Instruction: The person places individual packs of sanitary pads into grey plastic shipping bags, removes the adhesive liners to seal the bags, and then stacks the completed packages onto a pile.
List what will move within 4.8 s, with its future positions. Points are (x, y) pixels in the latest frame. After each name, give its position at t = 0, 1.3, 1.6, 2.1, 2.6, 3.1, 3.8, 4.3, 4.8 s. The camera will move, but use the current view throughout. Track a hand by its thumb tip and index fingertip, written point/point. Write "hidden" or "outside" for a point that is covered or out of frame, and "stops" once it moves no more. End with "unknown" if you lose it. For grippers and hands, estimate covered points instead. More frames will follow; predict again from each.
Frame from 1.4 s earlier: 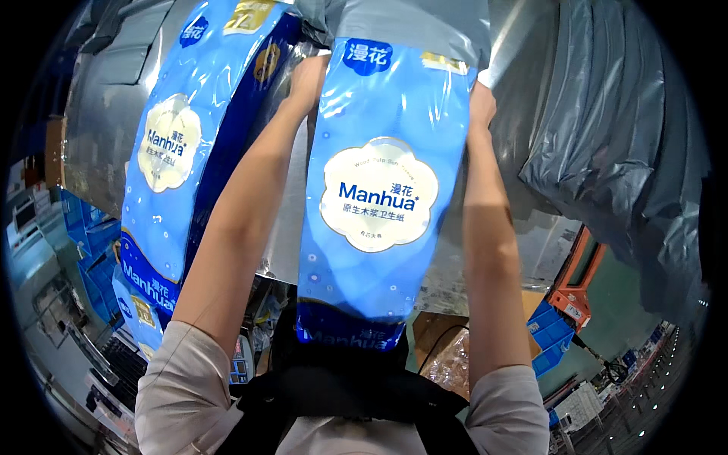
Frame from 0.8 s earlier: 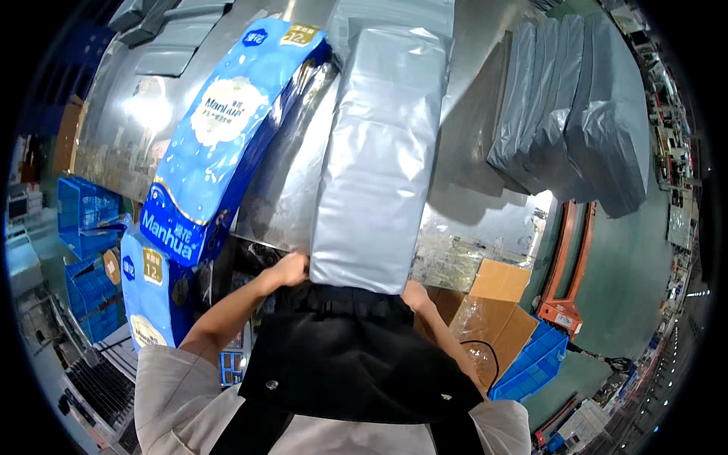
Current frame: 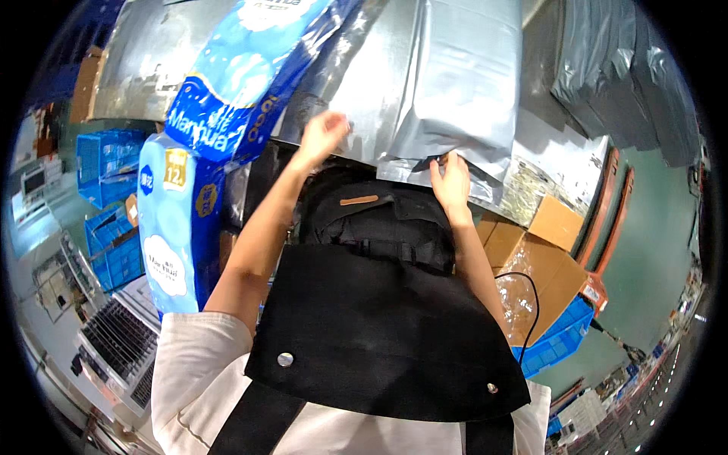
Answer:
grey plastic shipping bag: (461, 80) (452, 102) (445, 114) (445, 117) (442, 115) (447, 92) (446, 63) (609, 36) hidden
left hand: (346, 126)/(345, 123) (381, 159)/(369, 165) (377, 154)/(362, 166) (370, 147)/(368, 134) (349, 106)/(372, 82) (348, 127)/(371, 120) (400, 36)/(406, 54) outside unknown
right hand: (433, 162)/(444, 161) (429, 143)/(431, 130) (416, 174)/(419, 161) (416, 197)/(414, 192) (518, 210)/(518, 196) (513, 173)/(511, 162) (502, 71)/(487, 79) unknown

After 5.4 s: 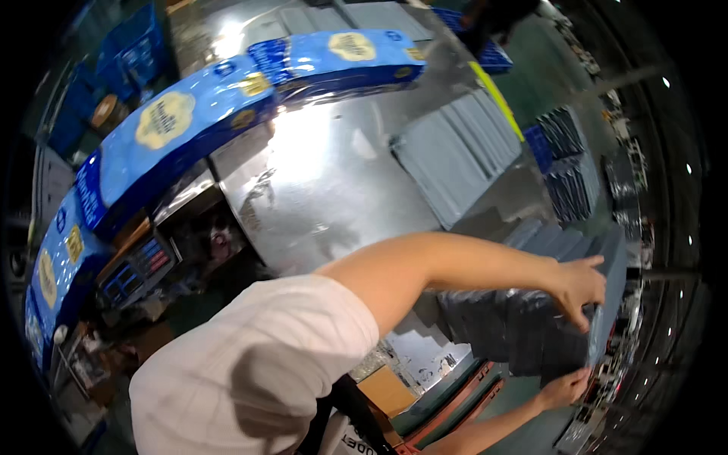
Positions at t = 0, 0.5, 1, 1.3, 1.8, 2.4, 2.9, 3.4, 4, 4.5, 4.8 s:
blue Manhua pack: (171, 131) (178, 134) (195, 139) (278, 148) (380, 233) (395, 230) (382, 217) (299, 311) (299, 311) hidden hidden
grey plastic shipping bag: hidden hidden hidden hidden (444, 149) (450, 148) (468, 147) (461, 146) (389, 214) (419, 197) (395, 214)
left hand: (580, 319)/(594, 294) (152, 101)/(155, 92) (205, 95)/(205, 109) (264, 120)/(295, 73) (410, 185)/(398, 174) (417, 158)/(420, 157) (457, 145)/(456, 142) (409, 149)/(406, 145) (273, 250)/(269, 245) (338, 267)/(333, 264) (294, 246)/(288, 255)
right hand: (585, 370)/(588, 368) (275, 260)/(292, 249) (236, 130)/(236, 142) (348, 160)/(329, 151) (452, 230)/(449, 243) (465, 173)/(466, 183) (455, 154)/(465, 156) (457, 207)/(454, 205) (365, 276)/(371, 272) (356, 284)/(363, 280) (359, 313)/(366, 315)

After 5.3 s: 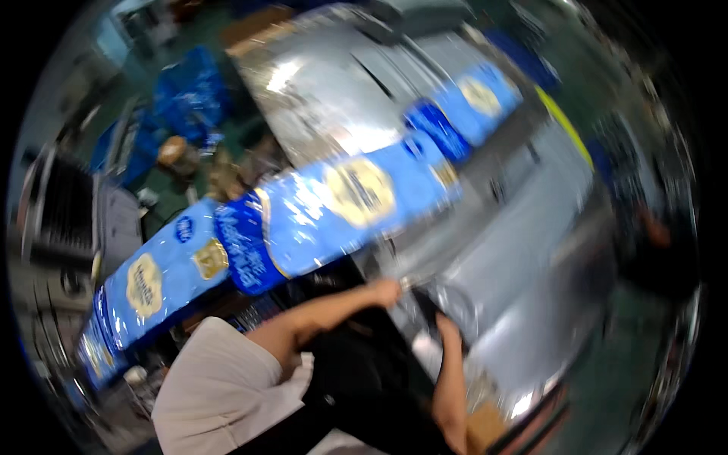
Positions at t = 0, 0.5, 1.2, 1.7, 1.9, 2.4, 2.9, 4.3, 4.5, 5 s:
grey plastic shipping bag: (512, 262) (480, 279) (477, 286) (477, 270) (470, 271) (464, 267) (486, 272) (578, 323) stops
blue Manhua pack: (341, 207) (341, 207) (341, 207) (341, 207) (341, 207) (341, 207) (341, 207) (386, 219) (420, 229) (503, 269)
left hand: (393, 304)/(390, 302) (404, 282)/(400, 282) (382, 270)/(383, 268) (429, 262)/(452, 279) (408, 283)/(414, 283) (450, 246)/(451, 242) (515, 243)/(502, 248) (364, 199)/(371, 177) (390, 206)/(416, 175) (459, 252)/(451, 251)
right hand: (436, 308)/(442, 302) (411, 312)/(413, 312) (486, 432)/(484, 428) (501, 338)/(510, 326) (464, 352)/(462, 344) (495, 313)/(493, 309) (543, 303)/(533, 296) (389, 249)/(376, 246) (429, 265)/(413, 254) (512, 296)/(514, 309)

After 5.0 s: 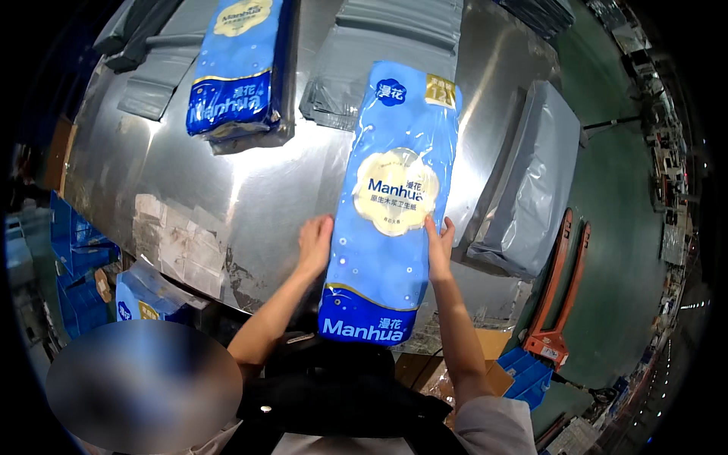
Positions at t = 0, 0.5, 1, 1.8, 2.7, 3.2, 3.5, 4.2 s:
blue Manhua pack: (392, 202) (386, 182) (385, 184) (382, 175) (382, 205) hidden hidden hidden
grey plastic shipping bag: (353, 68) (363, 56) (387, 59) (388, 63) (406, 91) (371, 231) (375, 227) (371, 233)
left hand: (331, 219)/(326, 216) (351, 101)/(353, 91) (348, 93)/(353, 88) (365, 83)/(363, 80) (340, 128)/(341, 122) (327, 312)/(331, 303) (314, 282)/(307, 285) (299, 283)/(298, 291)
right hand: (427, 219)/(443, 221) (439, 128)/(470, 112) (405, 81)/(416, 92) (403, 83)/(408, 94) (436, 149)/(440, 152) (377, 322)/(375, 313) (402, 293)/(406, 296) (347, 276)/(354, 260)

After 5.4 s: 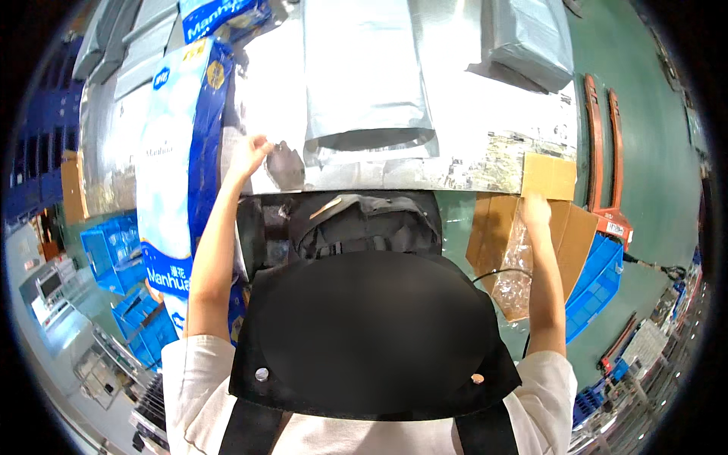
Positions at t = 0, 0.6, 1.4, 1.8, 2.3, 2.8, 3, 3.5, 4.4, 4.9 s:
grey plastic shipping bag: (529, 40) (529, 40) (529, 40) (529, 40) (529, 40) (529, 40) (529, 40) (529, 40) (492, 60) (495, 61)
grey plastic shipping bag: (364, 71) (371, 48) outside outside outside (562, 8) (560, 21) (575, 29) stops
left hand: (269, 144)/(264, 139) (292, 136)/(301, 131) (341, 3)/(351, 20) outside/(477, 16) outside/(512, 10) (542, 9)/(513, 6) (524, 6)/(509, 13) (505, 97)/(491, 68) (496, 84)/(495, 77) (500, 78)/(500, 74)
right hand: (523, 202)/(527, 199) (463, 122)/(456, 120) (433, 16)/(436, 24) (582, 64)/(573, 38) (620, 89)/(608, 53) (595, 78)/(580, 67) (593, 78)/(580, 74) (583, 46)/(595, 30) (530, 74)/(534, 61) (517, 84)/(519, 78)

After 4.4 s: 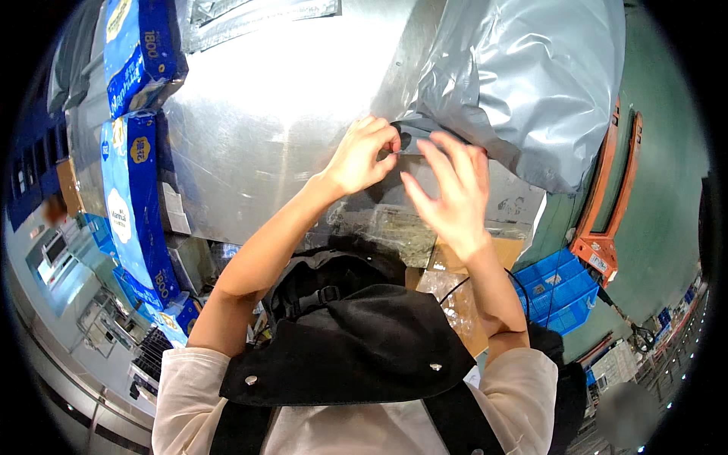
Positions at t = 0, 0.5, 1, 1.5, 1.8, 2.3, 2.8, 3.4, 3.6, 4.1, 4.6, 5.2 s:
grey plastic shipping bag: (449, 74) (453, 77) (448, 75) (413, 73) (399, 72) (413, 73) (453, 62) (479, 43) (485, 43) (500, 33) (503, 20) (473, 32)
left hand: (390, 160)/(389, 151) (392, 157)/(394, 149) (397, 157)/(400, 143) (393, 149)/(390, 142) (388, 149)/(386, 142) (393, 146)/(396, 135) (394, 146)/(394, 141) (411, 105)/(406, 101) (409, 108)/(406, 103) (401, 101)/(397, 97) (445, 59)/(444, 50) (442, 110)/(439, 79)
right hand: (419, 173)/(428, 155) (417, 165)/(416, 161) (414, 160)/(416, 157) (406, 156)/(410, 148) (405, 157)/(405, 150) (406, 156)/(408, 145) (414, 156)/(417, 152) (436, 162)/(453, 136) (456, 124)/(464, 78) (482, 105)/(483, 103) (449, 113)/(452, 105) (462, 96)/(456, 80)

